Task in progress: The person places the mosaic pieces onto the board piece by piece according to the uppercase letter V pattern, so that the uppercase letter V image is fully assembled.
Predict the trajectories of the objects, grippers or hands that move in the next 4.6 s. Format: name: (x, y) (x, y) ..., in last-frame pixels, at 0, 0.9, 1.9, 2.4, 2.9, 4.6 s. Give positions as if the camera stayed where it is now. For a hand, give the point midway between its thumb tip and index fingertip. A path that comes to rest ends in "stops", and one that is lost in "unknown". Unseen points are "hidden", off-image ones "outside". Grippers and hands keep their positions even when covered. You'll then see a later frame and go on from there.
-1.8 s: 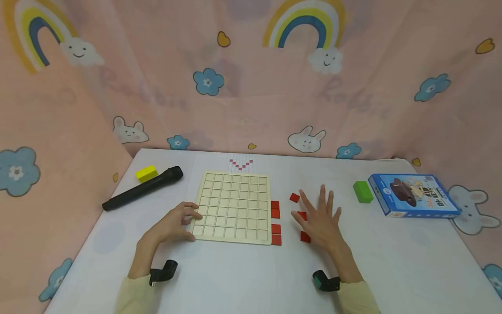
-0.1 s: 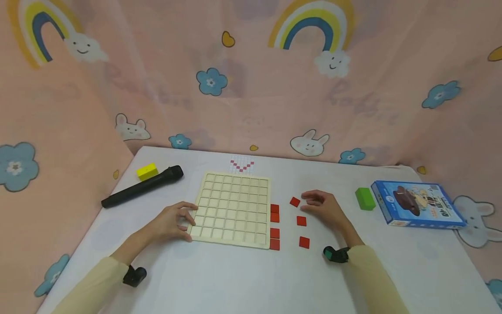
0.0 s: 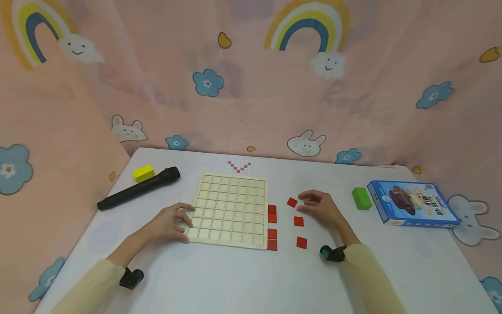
red square mosaic tile: (292, 202) (292, 202) (291, 200) (295, 202) (302, 204) (268, 211)
left hand: (198, 233) (199, 234) (199, 232) (201, 224) stops
right hand: (305, 200) (304, 201) (303, 199) (306, 201) (313, 203) (279, 211)

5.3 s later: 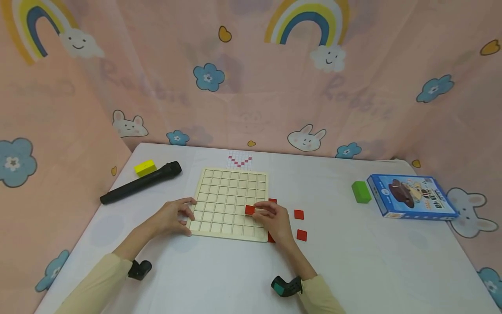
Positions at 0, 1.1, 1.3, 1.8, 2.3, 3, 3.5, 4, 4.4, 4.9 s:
red square mosaic tile: (250, 210) (235, 218) (234, 219) (232, 218) (230, 219) stops
right hand: (261, 209) (245, 217) (244, 217) (243, 217) (242, 216) (242, 216) (243, 214) (260, 211) (281, 208) (307, 215)

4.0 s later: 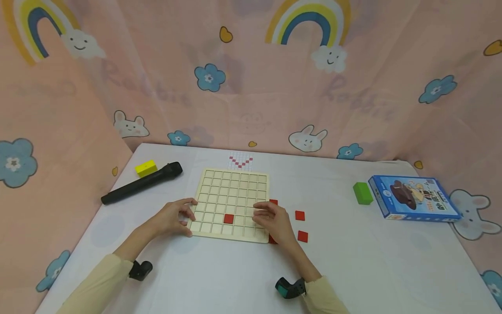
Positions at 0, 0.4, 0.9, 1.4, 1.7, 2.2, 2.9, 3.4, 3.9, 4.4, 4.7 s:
red square mosaic tile: (303, 236) (303, 236) (303, 236) (303, 236) (303, 236) (302, 236) (302, 235) (304, 231) (303, 229) (301, 225) (298, 222)
right hand: (260, 211) (281, 209) (307, 216) (311, 231) (310, 233) (313, 233) (313, 232) (314, 230) (313, 227) (312, 223) (309, 222)

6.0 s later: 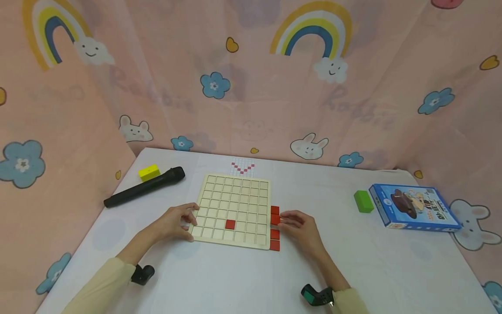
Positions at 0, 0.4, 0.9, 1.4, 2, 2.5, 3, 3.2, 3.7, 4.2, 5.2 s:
red square mosaic tile: (275, 220) (265, 219) (252, 217) (242, 215) (231, 213) (228, 213) (224, 214) stops
right hand: (286, 219) (275, 218) (263, 215) (252, 213) (241, 212) (239, 212) (235, 212) (234, 212) (234, 211) (245, 212) (287, 246)

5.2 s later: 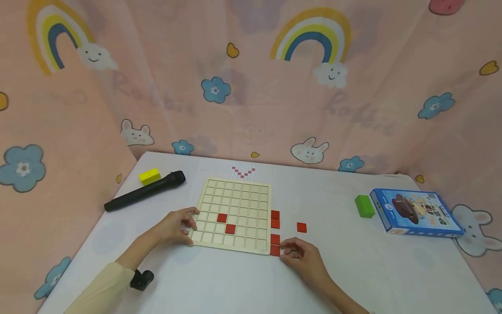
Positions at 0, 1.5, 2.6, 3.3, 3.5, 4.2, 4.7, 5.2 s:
red square mosaic tile: (275, 250) (276, 235) (253, 216) (237, 209) (235, 208) (227, 208) (221, 207) (218, 208)
right hand: (287, 250) (287, 235) (264, 215) (248, 208) (246, 207) (238, 207) (231, 205) (228, 206)

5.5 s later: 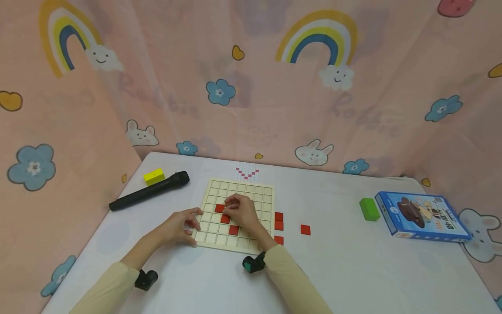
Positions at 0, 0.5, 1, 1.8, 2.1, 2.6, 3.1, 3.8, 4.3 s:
right hand: (231, 206) (233, 205) (261, 214) (290, 241) (289, 241) (290, 241) (290, 243) (292, 238) (290, 233)

